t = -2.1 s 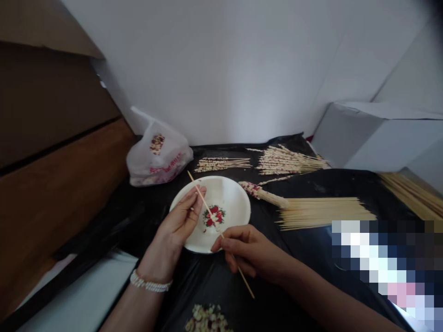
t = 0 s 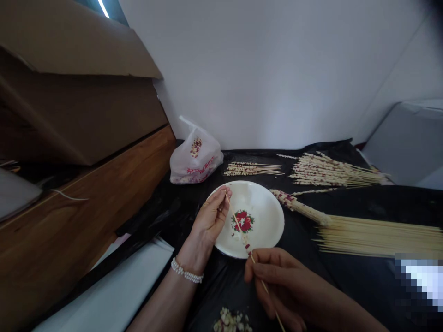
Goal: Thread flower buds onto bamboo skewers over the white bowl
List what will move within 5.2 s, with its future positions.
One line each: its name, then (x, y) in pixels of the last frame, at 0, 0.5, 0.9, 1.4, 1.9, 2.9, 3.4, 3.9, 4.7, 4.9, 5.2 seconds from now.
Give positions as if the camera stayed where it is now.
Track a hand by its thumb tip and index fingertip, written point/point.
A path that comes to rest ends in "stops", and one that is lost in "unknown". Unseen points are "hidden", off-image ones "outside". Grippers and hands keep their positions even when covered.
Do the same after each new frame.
bamboo skewer with threaded kernels: (253, 258) (254, 258) (250, 258) (250, 258) (249, 255) (254, 258) (253, 259) (257, 254) (264, 236) (262, 237) (260, 240)
left hand: (224, 194)/(224, 188) (226, 192)/(226, 185) (222, 190)/(224, 185) (222, 190)/(226, 185) (223, 189)/(227, 185) (220, 189)/(224, 187) (223, 190)/(224, 187) (229, 192)/(231, 190) (249, 200)/(257, 204) (233, 199)/(237, 197) (234, 206)/(236, 196)
right hand: (251, 261)/(246, 280) (249, 259)/(244, 275) (248, 263)/(245, 275) (246, 264)/(244, 275) (247, 264)/(245, 274) (245, 255)/(242, 270) (245, 256)/(240, 270) (248, 248)/(242, 262) (258, 233)/(249, 243) (256, 236)/(248, 246) (254, 240)/(246, 250)

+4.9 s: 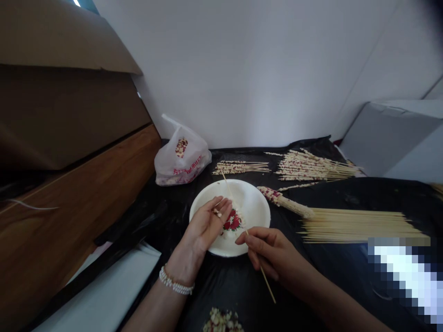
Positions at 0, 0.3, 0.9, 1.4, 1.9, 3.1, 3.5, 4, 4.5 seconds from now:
bamboo skewer with threaded kernels: (248, 235) (246, 238) (243, 256) (242, 256) (242, 256) (239, 260) stops
left hand: (220, 199)/(224, 196) (222, 206)/(224, 195) (214, 197)/(214, 187) (212, 198)/(213, 188) (213, 199)/(215, 189) (212, 195)/(212, 187) stops
right hand: (242, 235)/(235, 245) (240, 239)/(233, 250) (236, 254)/(234, 271) (235, 257)/(233, 273) (235, 256)/(233, 272) (234, 263)/(232, 280) stops

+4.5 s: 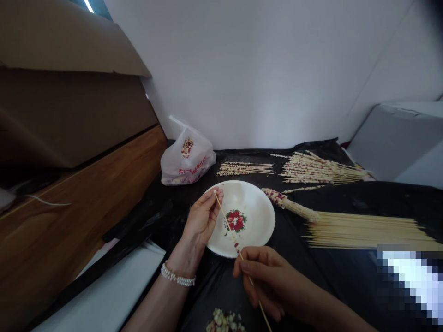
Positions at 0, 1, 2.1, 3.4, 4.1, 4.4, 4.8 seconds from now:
bamboo skewer with threaded kernels: (243, 261) (243, 258) (255, 240) (238, 265) (238, 264) stops
left hand: (216, 195)/(217, 189) (209, 190)/(214, 188) (236, 201)/(240, 200) (220, 195)/(219, 189) (220, 194)/(219, 189) (220, 195)/(220, 190) (210, 189)/(217, 188)
right hand: (237, 260)/(234, 277) (236, 261)/(234, 278) (249, 237)/(244, 250) (233, 272)/(230, 288) (234, 270)/(231, 286) (235, 266)/(232, 281) (233, 266)/(231, 281)

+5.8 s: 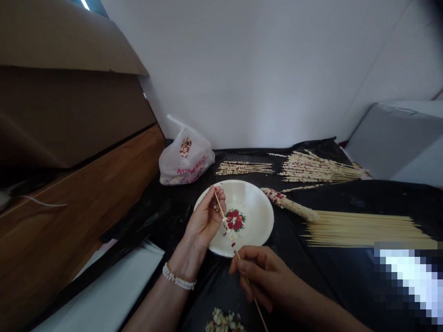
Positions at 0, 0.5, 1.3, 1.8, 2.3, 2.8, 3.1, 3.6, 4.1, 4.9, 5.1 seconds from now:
bamboo skewer with threaded kernels: (239, 259) (250, 238) (247, 246) (246, 250) (245, 252) (240, 261) (237, 264) stops
left hand: (215, 189)/(219, 189) (236, 198)/(240, 202) (222, 201)/(223, 190) (221, 196)/(224, 191) (217, 196)/(218, 188) (214, 199)/(215, 186) (215, 196)/(214, 185) (216, 195)/(214, 186) (218, 192)/(216, 187) (210, 188)/(215, 186) (211, 189)/(214, 189)
right hand: (235, 259)/(231, 274) (243, 241)/(236, 252) (243, 248)/(235, 259) (241, 251)/(234, 264) (240, 252)/(234, 266) (235, 267)/(233, 282) (234, 271)/(230, 288) (234, 271)/(231, 288) (233, 267)/(230, 285) stops

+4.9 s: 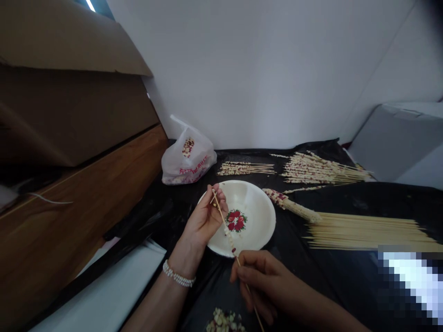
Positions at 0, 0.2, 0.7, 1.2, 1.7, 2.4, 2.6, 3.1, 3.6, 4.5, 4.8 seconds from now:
bamboo skewer with threaded kernels: (239, 262) (237, 263) (239, 261) (253, 241) (262, 230) (253, 242) (249, 242) (252, 249) stops
partly shelled white and purple corn cob: (291, 206) (291, 206) (291, 206) (291, 206) (291, 206) (290, 203) (291, 196) (268, 205) (240, 190) (239, 195) (239, 196)
left hand: (211, 188)/(216, 186) (212, 188)/(215, 188) (215, 189)/(218, 189) (239, 200)/(247, 202) (232, 198)/(225, 187) (239, 202)/(241, 198) (239, 201)/(241, 198) (228, 187)/(238, 200) (227, 180)/(231, 181) (227, 183)/(230, 184) (228, 183)/(230, 185)
right hand: (232, 267)/(231, 283) (233, 268)/(230, 283) (234, 264)/(231, 280) (249, 239)/(240, 248) (262, 223)/(259, 234) (293, 210)/(288, 205) (296, 203)/(291, 194) (269, 207)/(261, 209) (244, 181)/(241, 201) (239, 190)/(239, 202) (239, 193)/(239, 202)

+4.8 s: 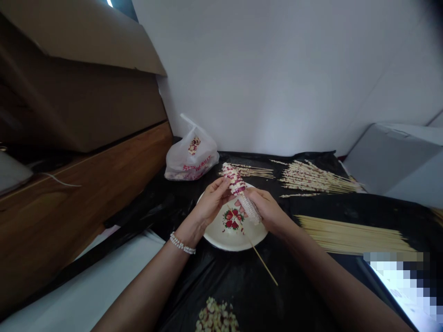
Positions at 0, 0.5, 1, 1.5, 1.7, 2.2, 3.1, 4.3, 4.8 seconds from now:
left hand: (231, 180)/(233, 183) (231, 181)/(232, 184) (229, 180)/(233, 183) (230, 181)/(232, 183) (231, 181)/(234, 184) (231, 181)/(233, 185) (234, 182)/(234, 184) (241, 187)/(241, 186) (234, 195)/(233, 198)
right hand: (240, 191)/(240, 200) (241, 186)/(238, 201) (239, 188)/(234, 197) (240, 191)/(237, 198) (241, 192)/(236, 199) (236, 193)/(235, 200) (239, 201)/(236, 203) (237, 194)/(231, 192) (235, 200)/(233, 199)

